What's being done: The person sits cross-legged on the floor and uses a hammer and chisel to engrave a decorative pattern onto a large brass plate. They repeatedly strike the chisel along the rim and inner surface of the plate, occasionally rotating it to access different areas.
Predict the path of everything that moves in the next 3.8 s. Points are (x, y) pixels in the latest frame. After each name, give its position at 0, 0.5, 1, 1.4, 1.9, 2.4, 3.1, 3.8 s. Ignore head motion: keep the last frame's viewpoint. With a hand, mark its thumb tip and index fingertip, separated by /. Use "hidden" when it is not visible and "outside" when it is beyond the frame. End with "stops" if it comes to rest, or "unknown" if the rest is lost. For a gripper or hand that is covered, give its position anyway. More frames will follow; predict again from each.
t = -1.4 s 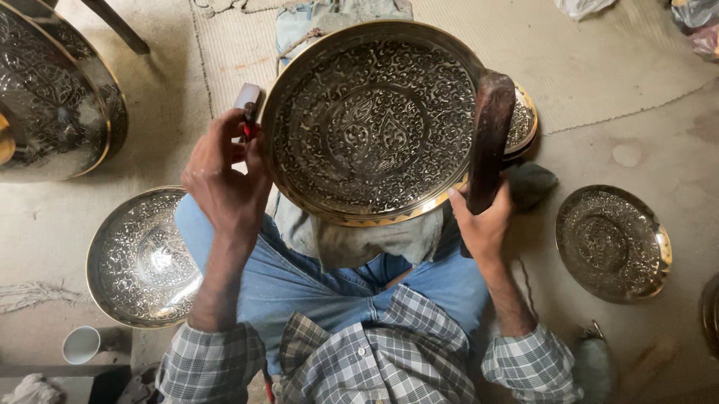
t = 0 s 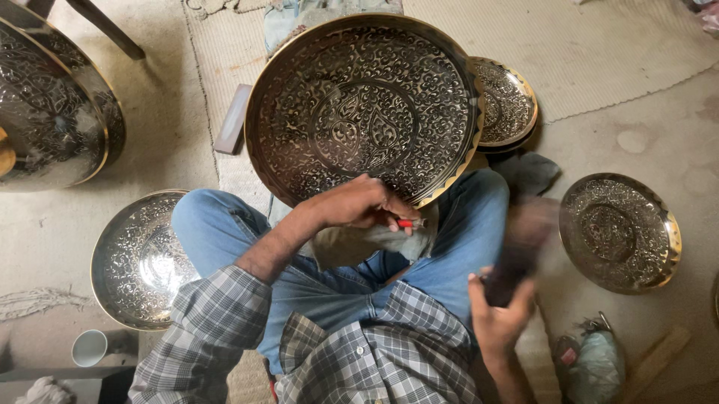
dark wooden mallet stick: (517, 256) (463, 243) (449, 247) (478, 228) (442, 226) (447, 223) (503, 234) (464, 245)
small red chisel: (406, 224) (405, 225) (402, 213) (400, 212) (398, 207) (393, 203) (416, 214) (411, 221)
left hand: (386, 224)/(422, 216) (382, 226)/(416, 218) (382, 220)/(417, 204) (377, 214)/(410, 201) (381, 214)/(402, 195) (370, 211)/(397, 191) (397, 218)/(428, 200) (389, 219)/(424, 213)
right hand: (474, 275)/(515, 253) (457, 280)/(488, 242) (454, 283)/(477, 243) (454, 275)/(484, 226) (456, 266)/(472, 218) (454, 262)/(468, 211) (470, 264)/(515, 236) (480, 275)/(496, 248)

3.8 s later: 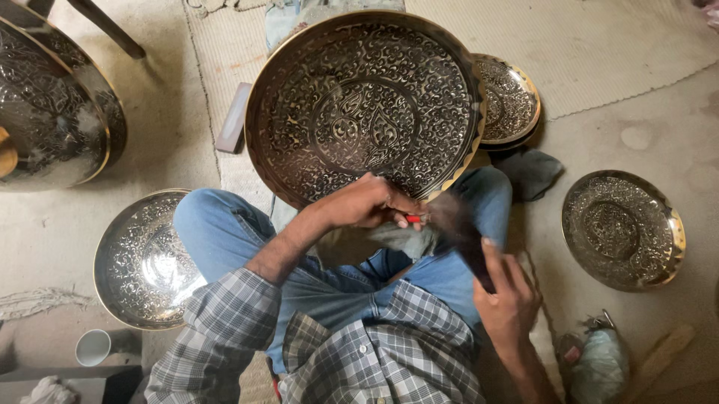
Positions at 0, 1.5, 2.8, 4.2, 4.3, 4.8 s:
dark wooden mallet stick: (466, 242) (493, 219) (454, 211) (533, 245) (477, 234) (517, 239)
small red chisel: (413, 219) (407, 207) (392, 187) (423, 213) stops
left hand: (391, 217)/(426, 211) (380, 215)/(416, 193) (377, 202)/(395, 175) (398, 209)/(441, 200) (393, 211)/(438, 203) (399, 214)/(438, 200)
right hand: (483, 273)/(499, 245) (463, 269)/(495, 219) (473, 253)/(483, 202) (500, 266)/(525, 257) (495, 272)/(507, 243) (496, 270)/(529, 241)

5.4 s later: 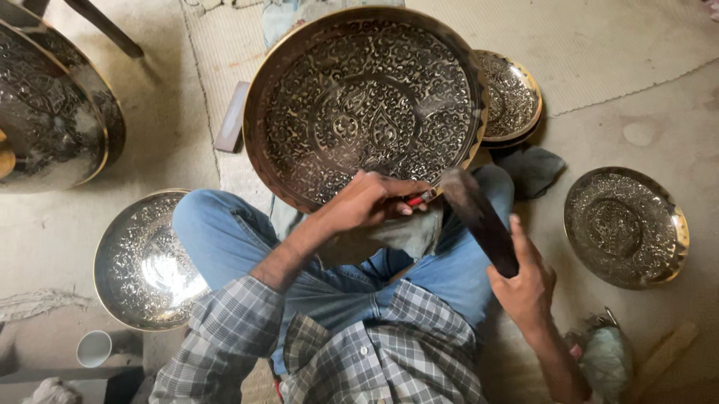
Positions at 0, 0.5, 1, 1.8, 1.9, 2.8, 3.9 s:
dark wooden mallet stick: (481, 223) (467, 209) (481, 185) (533, 222) (532, 227) (509, 230) (498, 210)
small red chisel: (417, 201) (413, 198) (407, 193) (433, 195) (435, 199) (431, 210) (421, 194)
left hand: (401, 209)/(433, 183) (398, 207)/(424, 177) (395, 207)/(412, 176) (423, 202)/(444, 178) (416, 206)/(447, 184) (414, 213)/(446, 198) (410, 205)/(429, 176)
right hand: (493, 263)/(518, 217) (486, 253)/(494, 200) (482, 238)/(497, 177) (495, 254)/(540, 219) (500, 258)/(547, 225) (505, 265)/(533, 226) (499, 253)/(527, 196)

